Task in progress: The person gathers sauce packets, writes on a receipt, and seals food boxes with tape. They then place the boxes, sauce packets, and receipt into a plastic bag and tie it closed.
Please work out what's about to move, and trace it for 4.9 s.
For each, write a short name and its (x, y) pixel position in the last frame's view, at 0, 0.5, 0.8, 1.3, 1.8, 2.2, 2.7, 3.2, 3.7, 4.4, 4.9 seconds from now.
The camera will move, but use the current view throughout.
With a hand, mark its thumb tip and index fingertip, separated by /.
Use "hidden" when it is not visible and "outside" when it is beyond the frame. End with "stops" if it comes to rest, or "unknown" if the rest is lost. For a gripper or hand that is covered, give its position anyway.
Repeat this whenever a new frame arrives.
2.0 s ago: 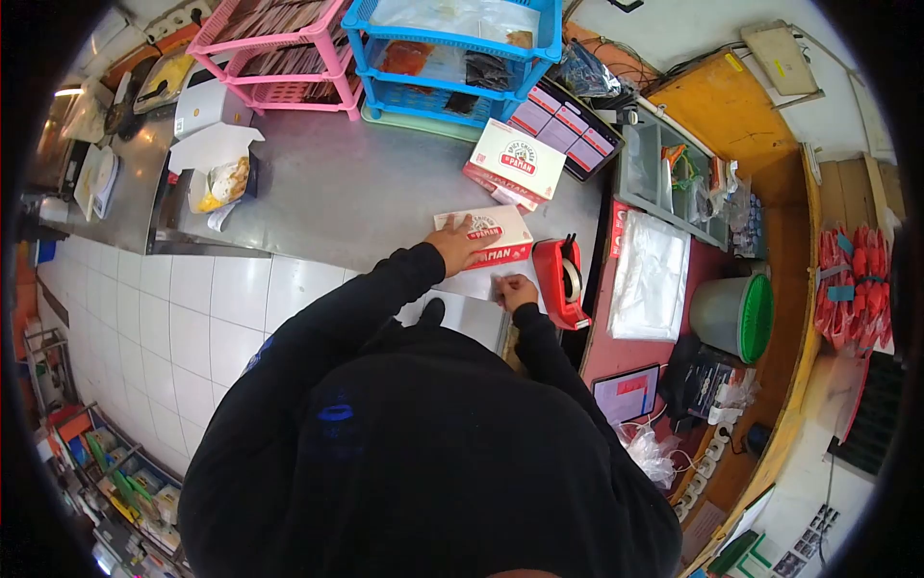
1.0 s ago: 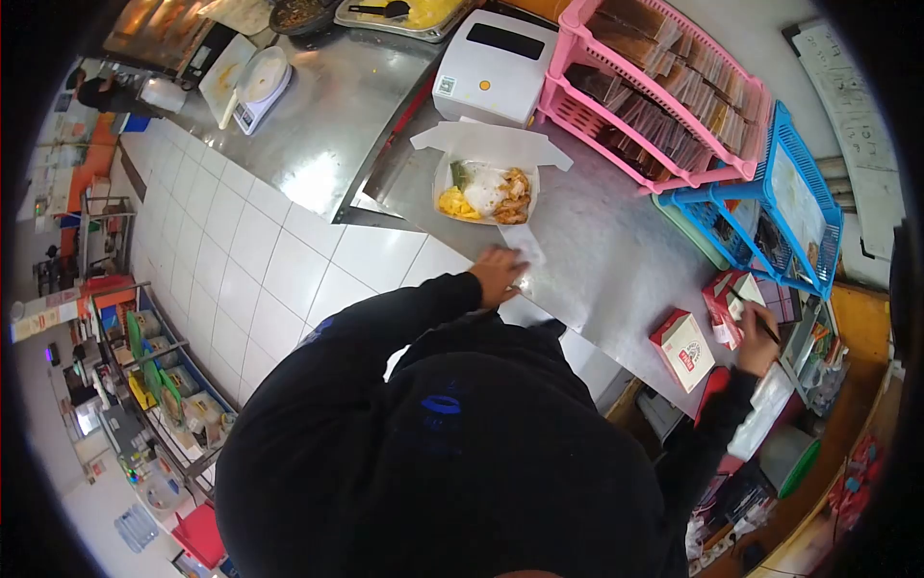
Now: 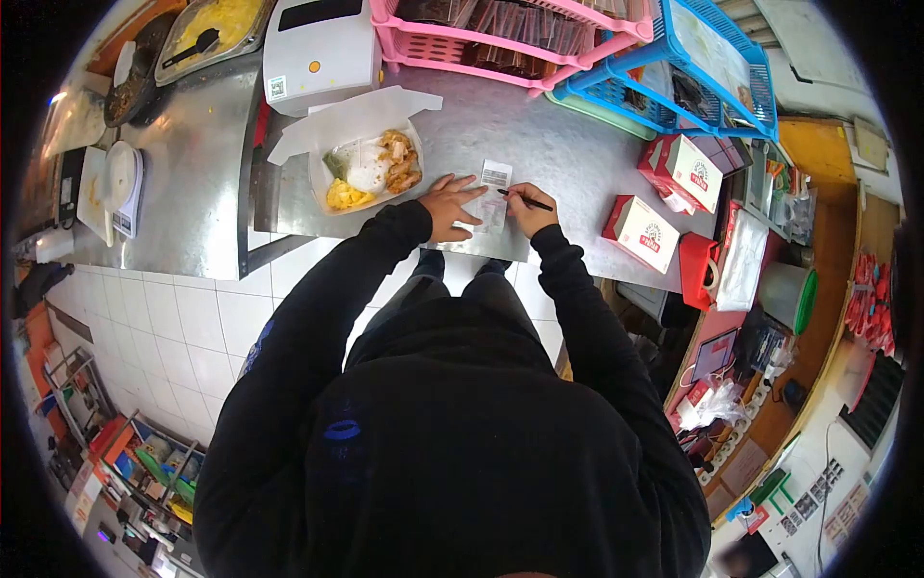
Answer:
orange Mang Katsu food box: (370, 168) (370, 168) (370, 168) (370, 168) (370, 168) (370, 168) (370, 168) (367, 166) (369, 168) (386, 173) (411, 209)
white paper receipt: (492, 197) (492, 196) (492, 196) (492, 196) (492, 196) (508, 185) (543, 161) stops
black pen: (527, 199) (524, 203) (516, 214) (519, 217) (520, 224) (695, 268) hidden hidden hidden hidden hidden
brown sauce packet: hidden hidden hidden hidden hidden hidden hidden hidden (365, 141) (366, 173) hidden
left hand: (463, 235)/(478, 226) (464, 236)/(477, 225) (466, 239)/(478, 225) (468, 239)/(478, 224) (468, 238)/(478, 225) (494, 224)/(493, 209) (546, 174)/(541, 155) (289, 139)/(265, 118) (287, 159)/(278, 137) (307, 149)/(316, 133) (381, 255)/(370, 202)
right hand: (511, 194)/(508, 192) (509, 201)/(507, 195) (503, 212)/(499, 206) (506, 216)/(507, 213) (508, 226)/(508, 223) (696, 260)/(693, 258) (754, 223)/(743, 228) outside (378, 122)/(373, 102) (423, 125)/(409, 108) (439, 245)/(439, 186)

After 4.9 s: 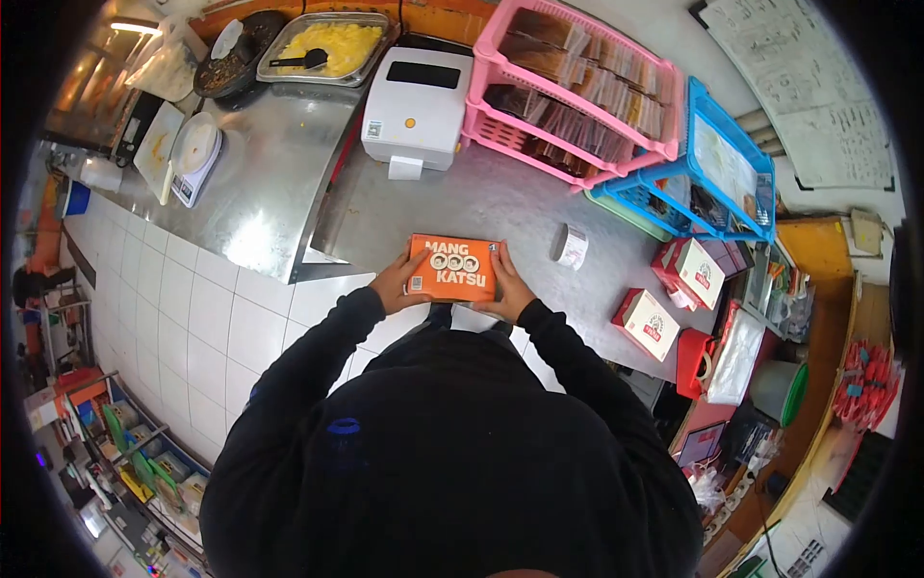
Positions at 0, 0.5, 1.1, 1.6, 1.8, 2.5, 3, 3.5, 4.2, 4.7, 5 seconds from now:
cream and red food box: (647, 324) (647, 324) (647, 324) (647, 324) (647, 324) (647, 324) (647, 324) (647, 324) (647, 324) (653, 327) (713, 287)
orange Mang Katsu food box: (453, 269) (515, 285) (559, 279) (587, 284) (590, 286) (554, 302) (556, 292) (550, 288) (559, 295) (554, 290) (607, 245)
white paper receipt: (572, 247) (572, 247) (572, 247) (572, 247) (572, 247) (598, 268) (573, 299) (567, 297) (575, 279) (572, 293) (621, 251)
strip of clear tape: hidden hidden (697, 400) (621, 319) (602, 315) hidden hidden hidden hidden hidden hidden
strip of clear tape: hidden hidden hidden hidden hidden hidden hidden (705, 409) (568, 302) hidden hidden
left hand: (427, 299)/(429, 252) (525, 327)/(535, 291) (578, 325)/(595, 301) (609, 321)/(618, 292) (605, 313)/(621, 291) (552, 330)/(565, 304) (586, 317)/(592, 293) (581, 313)/(590, 291) (579, 322)/(583, 286) (570, 327)/(589, 294) (623, 294)/(651, 259)
right hand: (478, 302)/(489, 252) (587, 336)/(596, 308) (698, 403)/(695, 404) (627, 315)/(618, 320) (602, 320)/(599, 332) (605, 266)/(606, 257) (727, 359)/(729, 360) (708, 409)/(707, 410) (566, 304)/(573, 293) (660, 354)/(672, 317) (721, 321)/(734, 289)

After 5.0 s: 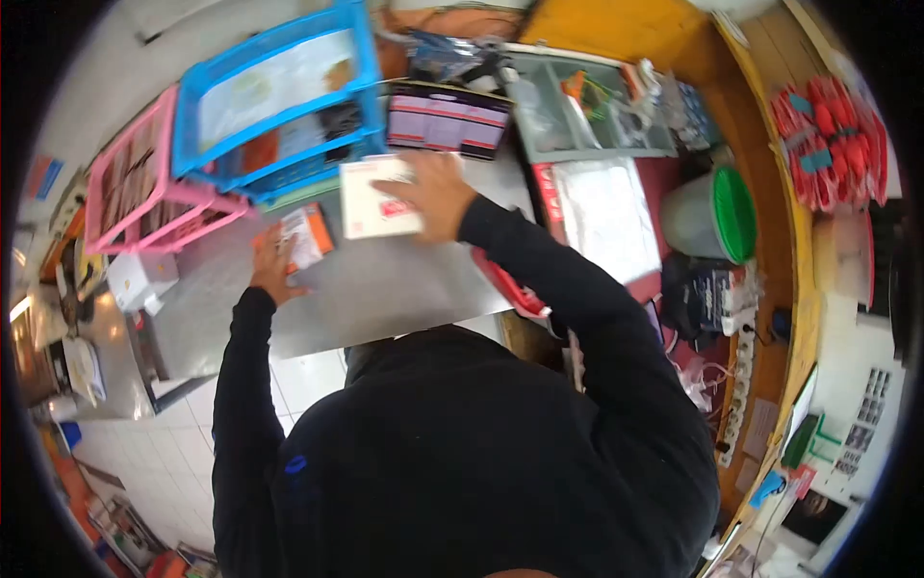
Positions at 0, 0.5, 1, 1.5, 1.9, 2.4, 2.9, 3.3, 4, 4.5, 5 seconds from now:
cream and red food box: (393, 195) (406, 177) (406, 177) (406, 177) (406, 177) (406, 177) (406, 177) (388, 187) (371, 199) (381, 196) (381, 196)
clear plastic bag: hidden (610, 219) (606, 223) (694, 199) (263, 345) (267, 332) (290, 283) (252, 311) (201, 360) (214, 346) (232, 325)
left hand: (304, 286)/(295, 235) (327, 305)/(304, 276) (322, 299)/(311, 276) (249, 321)/(246, 301) (280, 369)/(253, 315) (183, 389)/(216, 333) (194, 318)/(206, 336) (170, 355)/(171, 350) (158, 367)/(166, 383) (178, 373)/(180, 372) (202, 349)/(204, 356)
right hand: (416, 231)/(380, 186) (595, 215)/(594, 213) (619, 218)/(617, 218) (733, 207)/(727, 205) (252, 355)/(261, 344) (385, 277)/(399, 280) (494, 140)/(485, 147) (439, 161)/(408, 174) (393, 194)/(409, 171) (470, 160)/(480, 140) (492, 139)/(492, 108)

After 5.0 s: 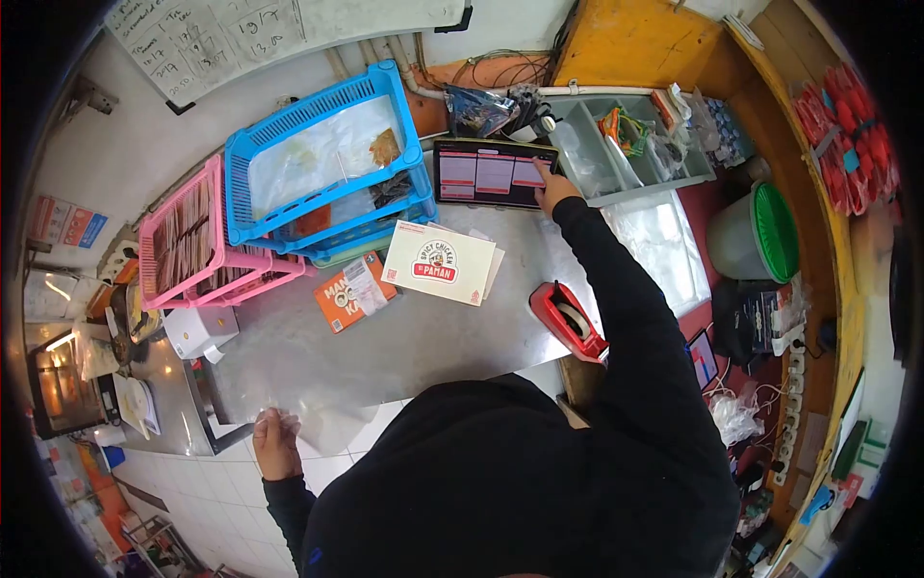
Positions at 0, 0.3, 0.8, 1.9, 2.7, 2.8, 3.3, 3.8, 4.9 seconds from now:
clear plastic bag: (303, 387) (308, 393) (302, 395) (334, 397) (240, 446) (242, 444) (299, 340) (325, 337) (266, 347)
left hand: (274, 409)/(277, 415) (281, 414)/(277, 411) (308, 402)/(299, 400) (287, 423)/(276, 400) (204, 437)/(208, 447) (203, 443)/(203, 447) (211, 340)/(214, 364) (258, 305)/(258, 295) (230, 384)/(237, 371)
right hand: (540, 190)/(536, 159) (534, 193)/(533, 157) (402, 296)/(399, 280) (377, 342)/(387, 349) (251, 436)/(272, 436) (259, 421)/(281, 425) (417, 307)/(442, 289) (426, 317)/(415, 316) (481, 218)/(502, 200)

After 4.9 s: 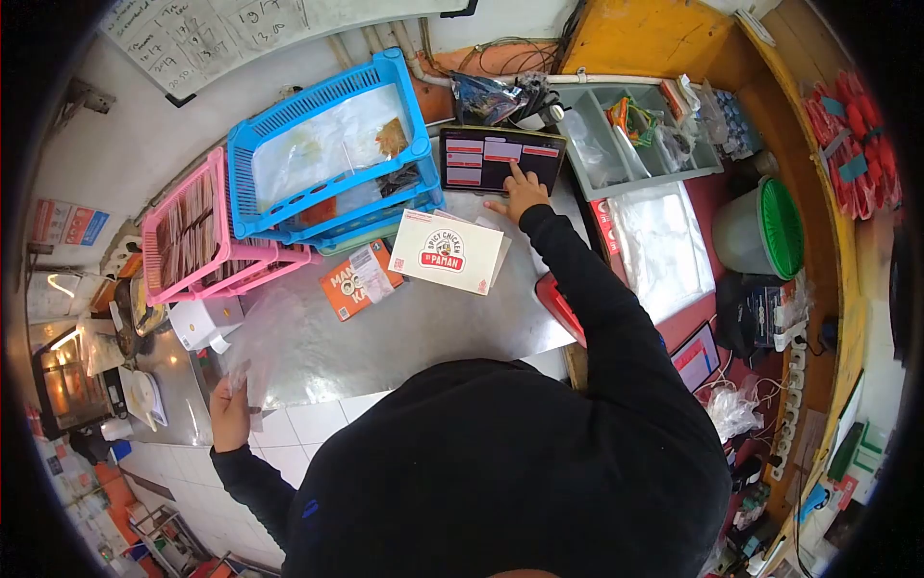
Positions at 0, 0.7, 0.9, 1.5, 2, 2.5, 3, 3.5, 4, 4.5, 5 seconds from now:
cream and red food box: (446, 251) (446, 251) (446, 251) (446, 251) (446, 251) (443, 247) (363, 376) (392, 367) hidden hidden hidden
cream and red food box: (458, 257) (458, 257) (458, 257) (458, 257) (458, 257) (458, 257) (458, 257) (451, 246) (370, 354) (408, 361) (408, 361)
cream and red food box with taped receipt: hidden hidden hidden hidden hidden hidden (356, 348) (356, 348) (356, 348) (430, 267) (362, 365)
clear plastic bag: (274, 340) (297, 355) (301, 358) (304, 370) (370, 362) (397, 363) (390, 366) (384, 369) (380, 376) (383, 361) (381, 376)
left hand: (239, 378)/(245, 364) (250, 390)/(254, 371) (253, 396)/(256, 374) (261, 402)/(266, 380) (305, 378)/(328, 351) (345, 358)/(345, 340) (342, 368)/(348, 361) (333, 370)/(341, 369) (331, 363)/(351, 358) (327, 379)/(319, 352) (336, 361)/(352, 366)
right hand: (488, 207)/(509, 189) (515, 233)/(531, 203) (521, 223)/(537, 183) (511, 216)/(512, 179) (372, 391)/(357, 365) (407, 292)/(400, 235) (374, 407)/(345, 362) (406, 298)/(407, 244) (366, 404)/(343, 355) (408, 297)/(424, 250) (393, 387)/(356, 334)

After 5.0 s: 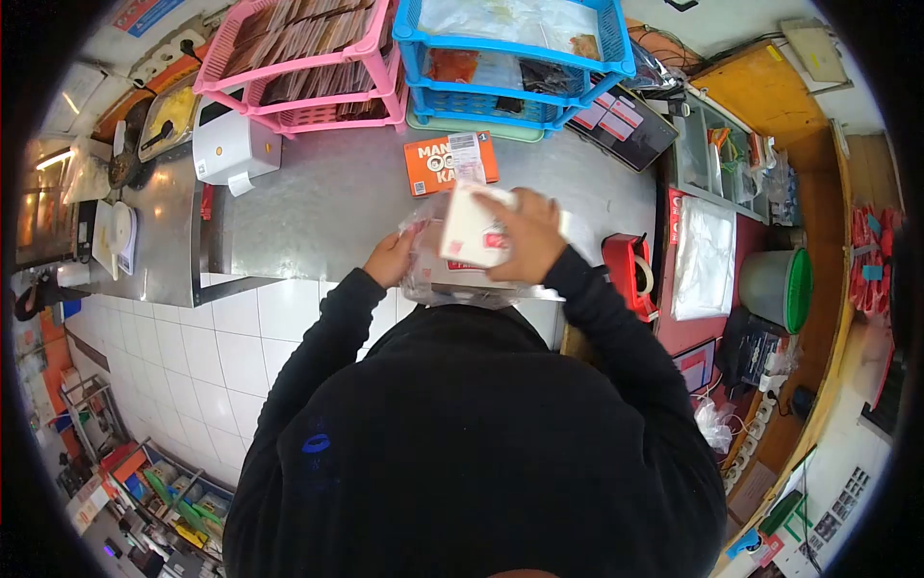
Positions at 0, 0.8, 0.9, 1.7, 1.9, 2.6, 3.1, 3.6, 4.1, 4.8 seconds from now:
cream and red food box with taped receipt: (497, 228) (478, 240) (480, 239) (481, 227) (481, 221) (482, 241) (472, 261) (463, 267) (463, 272) (523, 271)
clear plastic bag: (455, 263) (464, 272) (467, 274) (467, 275) (467, 277) (479, 261) (483, 278) (469, 276) (458, 287) (547, 284)
left hand: (411, 229)/(421, 244) (453, 201)/(451, 186) (467, 239)/(460, 198) (470, 229)/(455, 181) (471, 219)/(460, 174) (465, 248)/(455, 193) (435, 265)/(415, 228) (409, 264)/(414, 245) (393, 348)/(404, 331) (460, 260)/(470, 274)
right hand: (495, 271)/(483, 198) (516, 269)/(521, 245) (516, 273)/(528, 249) (533, 266)/(531, 264) (520, 281)/(528, 274) (552, 220)/(558, 215) (534, 303)/(541, 308) (538, 296)/(545, 264) (503, 352)/(503, 301) (628, 263)/(630, 236)

